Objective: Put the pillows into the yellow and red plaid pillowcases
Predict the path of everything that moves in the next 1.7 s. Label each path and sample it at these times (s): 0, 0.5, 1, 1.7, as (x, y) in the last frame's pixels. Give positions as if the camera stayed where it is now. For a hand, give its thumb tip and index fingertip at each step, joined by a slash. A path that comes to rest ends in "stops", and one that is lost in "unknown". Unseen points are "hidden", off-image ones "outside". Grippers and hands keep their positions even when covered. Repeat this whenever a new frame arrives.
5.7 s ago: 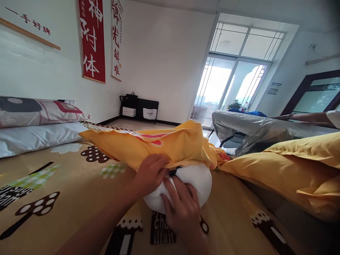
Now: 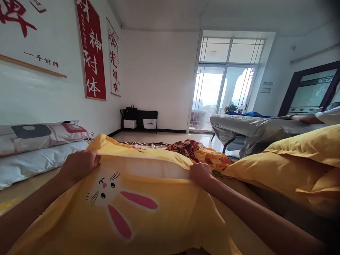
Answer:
white pillow: (143, 169) (146, 181) (145, 176) (150, 172)
yellow pillowcase with rabbit print: (141, 205) (139, 218) (141, 204) (143, 199)
left hand: (97, 153)/(93, 159) (106, 183)/(107, 187) (110, 179)/(109, 184) (139, 154)/(140, 150)

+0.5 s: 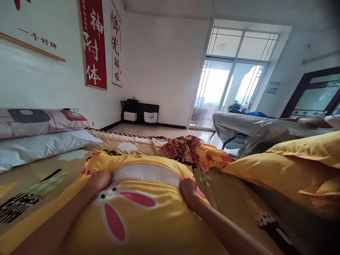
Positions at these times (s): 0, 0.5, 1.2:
white pillow: (146, 174) (146, 169) (151, 166)
yellow pillowcase with rabbit print: (139, 209) (142, 196) (143, 191)
left hand: (106, 174)/(107, 178) (110, 170)/(108, 176) (140, 147)/(140, 143)

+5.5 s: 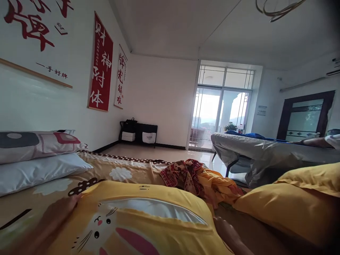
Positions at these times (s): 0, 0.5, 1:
white pillow: (151, 209) (152, 200) (150, 199)
yellow pillowcase with rabbit print: (139, 230) (142, 219) (141, 218)
right hand: (216, 221)/(211, 224) (216, 197)/(213, 196) (210, 203)/(208, 206)

